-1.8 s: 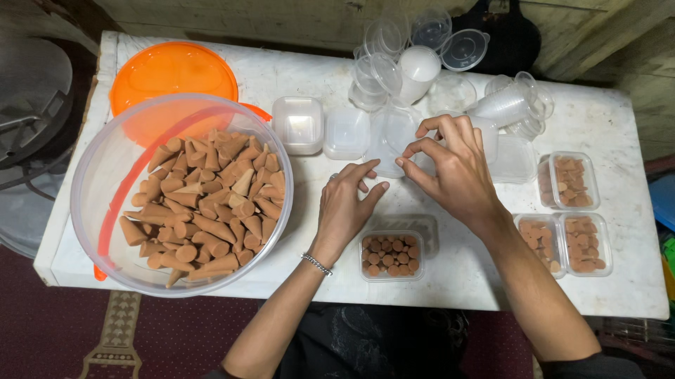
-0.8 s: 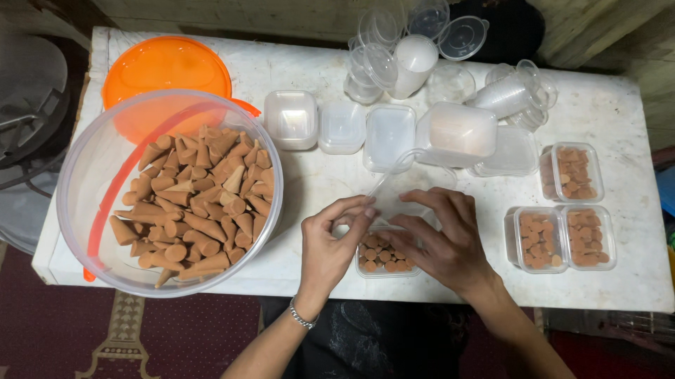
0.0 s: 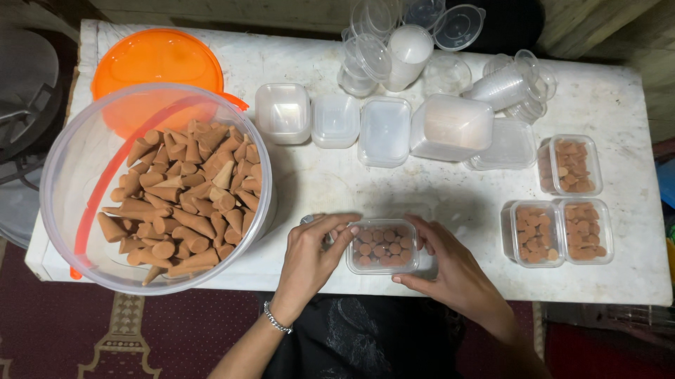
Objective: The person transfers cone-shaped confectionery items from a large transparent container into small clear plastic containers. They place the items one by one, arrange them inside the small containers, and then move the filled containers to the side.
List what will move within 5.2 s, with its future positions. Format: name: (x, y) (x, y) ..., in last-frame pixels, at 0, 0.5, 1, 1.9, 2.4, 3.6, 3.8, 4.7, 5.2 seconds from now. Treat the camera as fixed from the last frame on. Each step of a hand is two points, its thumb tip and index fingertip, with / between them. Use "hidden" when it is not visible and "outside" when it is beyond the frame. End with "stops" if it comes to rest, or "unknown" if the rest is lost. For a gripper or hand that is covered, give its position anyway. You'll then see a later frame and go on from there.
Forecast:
clear rectangular lid: (383, 244) (384, 245) (384, 244) (384, 244) (384, 242) (430, 237) (444, 239) (506, 246) (510, 241)
small container filled with cones: (383, 247) (384, 247) (384, 246) (384, 246) (384, 245) (430, 240) (444, 241) (505, 248) (509, 242)
left hand: (357, 231)/(362, 218) (381, 273)/(363, 209) (376, 276)/(362, 209) (377, 276)/(368, 212) (376, 278)/(367, 212) (430, 241)/(422, 204) (441, 240)/(439, 204) (517, 292)/(510, 220) (518, 293)/(518, 214)
right hand: (396, 282)/(404, 216) (395, 286)/(403, 220) (394, 279)/(405, 216) (388, 277)/(394, 214) (389, 276)/(395, 212) (405, 268)/(455, 233) (418, 273)/(470, 235) (534, 272)/(552, 266) (524, 271)/(549, 264)

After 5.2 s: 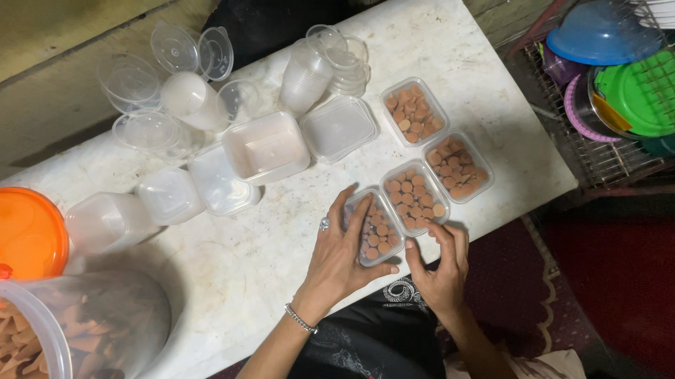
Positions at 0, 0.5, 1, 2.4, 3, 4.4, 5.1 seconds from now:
clear rectangular lid: (373, 225) (361, 231) (420, 197) (492, 168) (477, 161) (527, 132) (535, 124)
small container filled with cones: (373, 227) (361, 233) (420, 200) (489, 171) (474, 164) (524, 134) (533, 126)
small container filled with cones: (415, 198) (415, 198) hidden (412, 113) (423, 100) (493, 62) (497, 56)
small container filled with cones: (457, 166) (457, 166) (457, 166) (457, 166) (440, 176) (486, 146) (495, 136)
small container filled with cones: (415, 113) (415, 113) (415, 113) hidden (404, 132) (465, 92) (471, 91)
left hand: (402, 272)/(369, 195) (371, 269)/(357, 205) (449, 253)/(416, 171) (427, 154)/(390, 86) (427, 148)/(407, 74) (481, 114)/(472, 40) (492, 100)/(474, 38)
right hand: (410, 241)/(426, 223) (437, 242)/(460, 227) (425, 229)/(447, 205) (473, 203)/(520, 175) (454, 192)/(496, 166) (486, 173)/(553, 137) (500, 161)/(559, 130)

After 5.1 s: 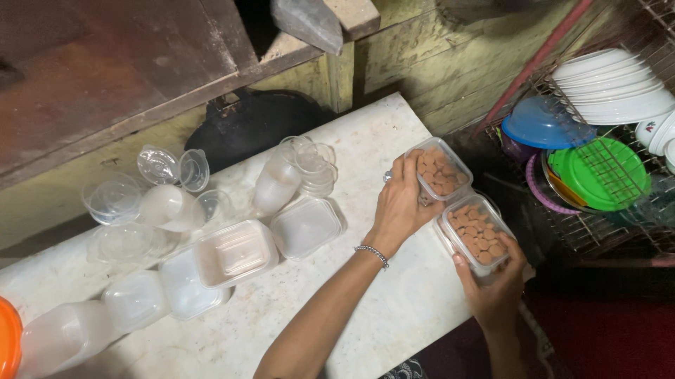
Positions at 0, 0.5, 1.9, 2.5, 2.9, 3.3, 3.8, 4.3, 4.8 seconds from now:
small container filled with cones: (477, 234) (475, 231) (488, 217) stops
small container filled with cones: (440, 171) (437, 170) (453, 159) stops
small clear plastic container: (235, 253) (235, 253) (235, 253) (235, 253) (230, 251) (219, 253) (183, 360) (215, 374) outside
left hand: (443, 204)/(421, 154) (441, 204)/(417, 153) outside outside outside outside/(172, 369) outside/(135, 364) outside/(177, 377) outside
right hand: (456, 260)/(502, 234) (456, 254)/(498, 234) (280, 327)/(280, 328) (243, 287)/(233, 278) (244, 280)/(235, 270) (229, 262)/(227, 263) outside/(203, 378) (243, 360)/(236, 336) (205, 368)/(199, 352)

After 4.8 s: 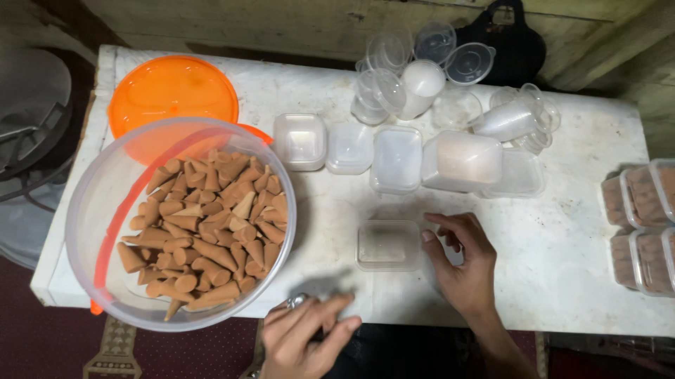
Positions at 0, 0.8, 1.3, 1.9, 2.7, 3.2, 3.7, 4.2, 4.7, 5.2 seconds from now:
brown cone confection: hidden hidden hidden (188, 226) (392, 301) hidden hidden hidden hidden (361, 231)
brown cone confection: hidden hidden hidden (277, 189) (418, 205) (400, 237) hidden hidden hidden (371, 233)
left hand: (355, 317)/(348, 297) (186, 235)/(193, 240) (184, 222)/(159, 246) (152, 238)/(146, 231) (390, 310)/(375, 315) (371, 242)/(369, 246) (361, 239)/(366, 240) (368, 239)/(368, 239) (358, 240)/(361, 220) (358, 241)/(362, 222)
right hand: (426, 233)/(426, 218) (255, 199)/(262, 193) (259, 189)/(275, 202) (248, 190)/(244, 186) (411, 216)/(399, 208) (401, 248)/(397, 240) (388, 239)/(388, 235) (382, 238)/(386, 237) (378, 234)/(376, 229) (376, 235)/(373, 231)

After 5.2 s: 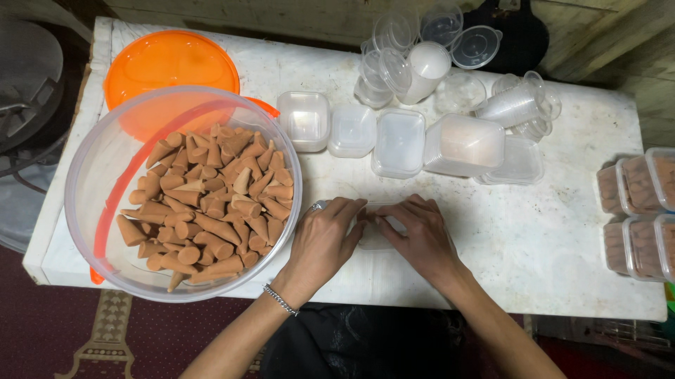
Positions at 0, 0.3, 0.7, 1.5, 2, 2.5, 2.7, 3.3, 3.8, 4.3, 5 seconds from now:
brown cone confection: hidden hidden hidden hidden (272, 147) (383, 223) (392, 235) (400, 217) (403, 214) (398, 212) (394, 212)
brown cone confection: hidden hidden hidden hidden hidden (239, 203) (362, 279) (376, 226) hidden hidden hidden
left hand: (360, 224)/(365, 205) (369, 237)/(368, 224) (352, 333)/(340, 324) (214, 176)/(181, 189) (212, 190)/(189, 207) (211, 232)/(196, 224) (350, 287)/(320, 304) (357, 229)/(364, 207) (378, 217)/(377, 221) (390, 213)/(380, 211) (388, 211)/(379, 214)
right hand: (378, 218)/(375, 214) (383, 219)/(384, 215) (363, 191)/(366, 187) (268, 137)/(290, 148) (296, 149)/(304, 141) (398, 223)/(392, 222) (397, 237)/(401, 233) (412, 219)/(409, 220) (410, 220)/(411, 216) (406, 217)/(407, 214) (403, 216)/(402, 212)

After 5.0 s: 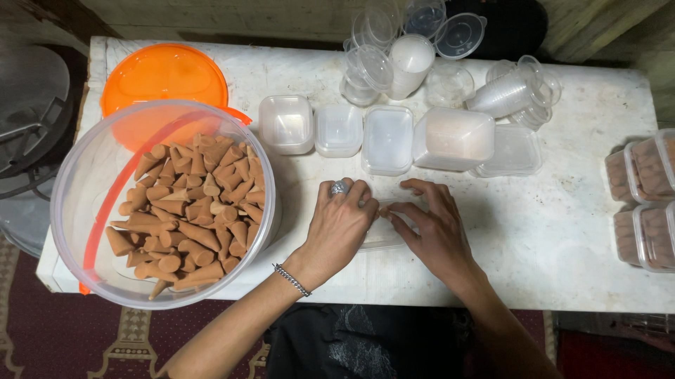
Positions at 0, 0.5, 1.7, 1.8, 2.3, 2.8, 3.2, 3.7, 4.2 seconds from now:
left hand: (376, 210)/(368, 214) (379, 211)/(370, 215) (350, 211)/(364, 200) (351, 211)/(364, 201) (357, 213)/(362, 198) (353, 214)/(360, 203) (352, 214)/(359, 202) (353, 216)/(358, 199) (348, 218)/(353, 199)

